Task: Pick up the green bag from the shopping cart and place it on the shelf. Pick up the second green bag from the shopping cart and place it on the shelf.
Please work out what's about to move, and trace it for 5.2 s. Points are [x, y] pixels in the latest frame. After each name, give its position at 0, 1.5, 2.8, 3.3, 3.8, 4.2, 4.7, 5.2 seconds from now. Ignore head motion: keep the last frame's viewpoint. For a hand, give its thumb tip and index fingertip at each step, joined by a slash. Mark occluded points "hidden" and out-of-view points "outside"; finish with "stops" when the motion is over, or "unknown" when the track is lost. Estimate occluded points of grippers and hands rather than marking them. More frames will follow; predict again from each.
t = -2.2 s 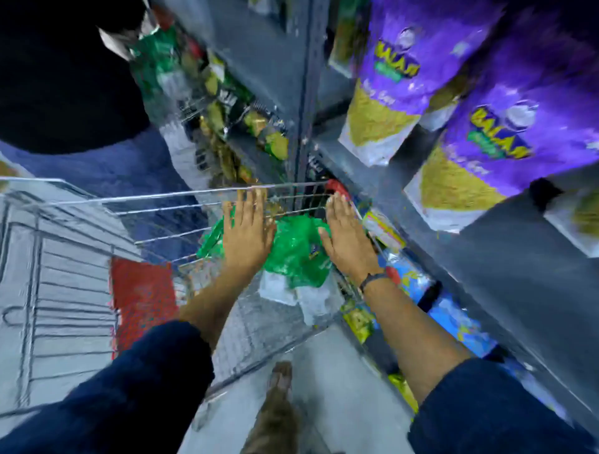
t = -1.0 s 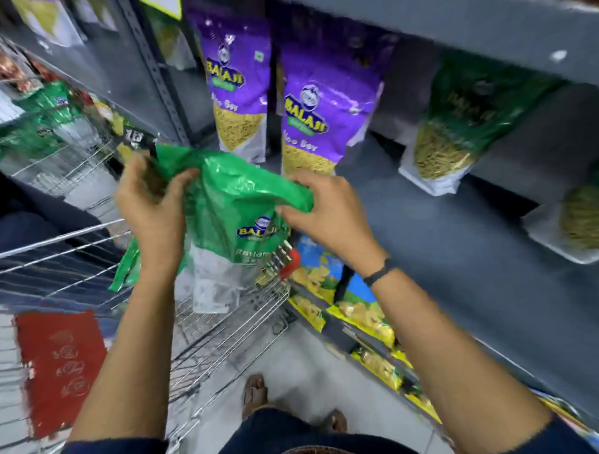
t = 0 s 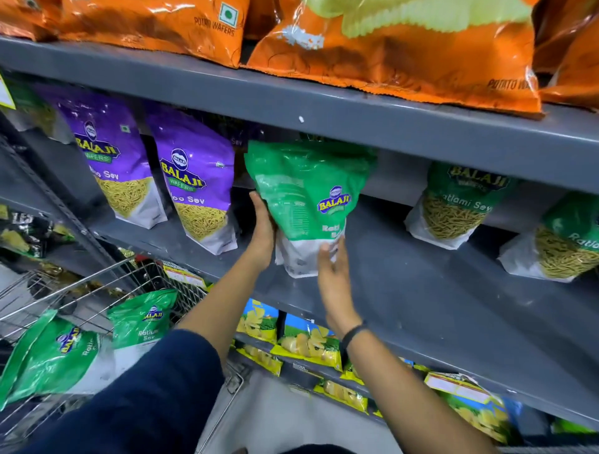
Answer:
green Balaji snack bag: [142, 328] [137, 335] [117, 309] [443, 257] [473, 271] [449, 262] [453, 236] [455, 236]
left hand: [254, 189]/[290, 192] [98, 348]/[107, 362] [54, 359]/[61, 355] [390, 274]/[393, 274] [404, 244]/[408, 237] [378, 238]/[394, 253] [412, 243]/[413, 246] [249, 275]/[261, 267]
right hand: [321, 243]/[329, 233] [140, 313]/[137, 318] [141, 321]/[128, 323] [503, 254]/[502, 247] [512, 307]/[516, 309] [490, 299]/[489, 286] [483, 268]/[480, 261] [352, 286]/[344, 293]

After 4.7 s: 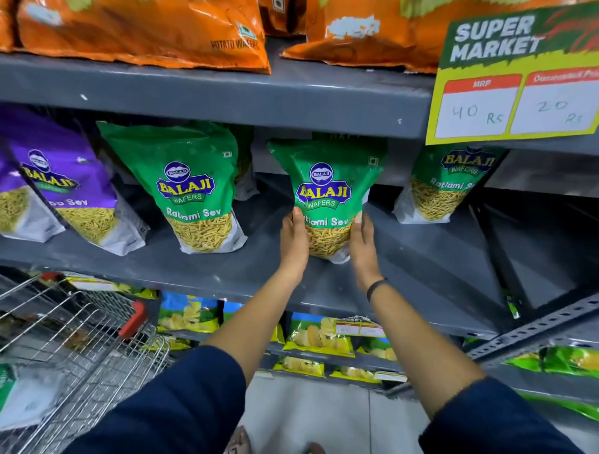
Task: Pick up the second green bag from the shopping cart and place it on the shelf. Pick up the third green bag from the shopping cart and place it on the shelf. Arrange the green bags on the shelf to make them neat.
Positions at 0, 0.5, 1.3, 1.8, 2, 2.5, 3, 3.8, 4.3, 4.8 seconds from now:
green Balaji snack bag: [21, 395] [21, 395] [12, 396] outside [17, 354] [374, 238] [448, 224] [475, 220] [483, 239] [483, 239]
left hand: [295, 210]/[302, 212] [142, 267]/[157, 258] outside outside outside [319, 226]/[315, 220] [429, 187]/[424, 189] [445, 228]/[439, 224] [417, 256]/[409, 246] [289, 205]/[300, 204]
right hand: [360, 221]/[364, 216] [250, 260]/[241, 267] outside outside [42, 324]/[43, 308] [425, 213]/[438, 219] [482, 256]/[479, 254] [481, 257]/[496, 249] [489, 282]/[491, 281] [332, 255]/[359, 223]

